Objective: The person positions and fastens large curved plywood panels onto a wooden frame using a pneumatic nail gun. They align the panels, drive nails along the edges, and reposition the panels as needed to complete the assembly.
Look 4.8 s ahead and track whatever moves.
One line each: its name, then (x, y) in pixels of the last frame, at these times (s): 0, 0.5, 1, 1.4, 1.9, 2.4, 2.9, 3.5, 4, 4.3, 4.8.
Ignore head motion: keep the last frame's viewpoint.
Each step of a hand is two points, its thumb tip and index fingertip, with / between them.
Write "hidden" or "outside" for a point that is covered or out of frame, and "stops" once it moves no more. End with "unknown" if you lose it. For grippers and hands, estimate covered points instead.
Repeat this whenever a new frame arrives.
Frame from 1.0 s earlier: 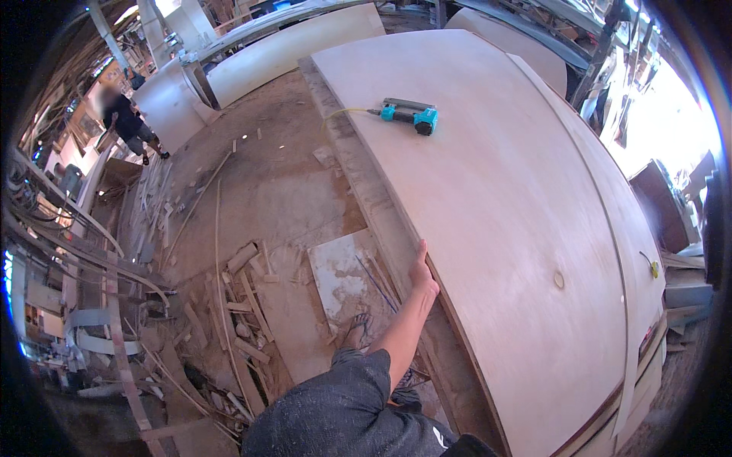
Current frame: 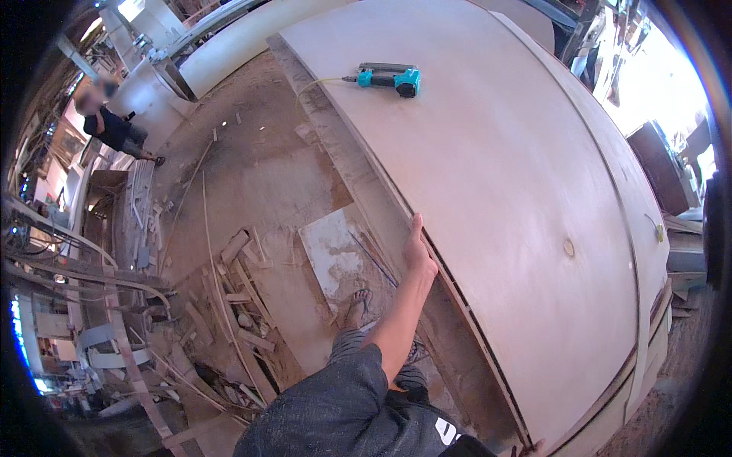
teal pneumatic nail gun: (389, 80) (389, 80) (389, 80) (389, 80) (389, 80) (389, 80) (389, 80) (389, 80) (389, 80) (395, 81) (367, 72)
large pale plywood panel: (498, 166) (485, 153) (463, 121) (444, 106) (436, 96) (429, 90) (435, 87) (459, 98) (413, 80) stops
left hand: (419, 218)/(429, 219) (413, 216)/(423, 220) (347, 153)/(352, 164) (311, 88)/(316, 95) (318, 82)/(327, 85) (321, 83)/(328, 85) (321, 85)/(325, 89) (272, 96)/(270, 96) (290, 85)/(291, 79) (323, 83)/(330, 72) (328, 93)/(336, 90)
right hand: (529, 424)/(534, 415) (485, 354)/(463, 351) (485, 346)/(488, 342) (497, 363)/(510, 371) (495, 330)/(498, 341) (504, 338)/(504, 345) (517, 353)/(503, 352) (520, 354)/(518, 367) (407, 148)/(408, 154) (407, 98)/(407, 106) (383, 94)/(387, 99)

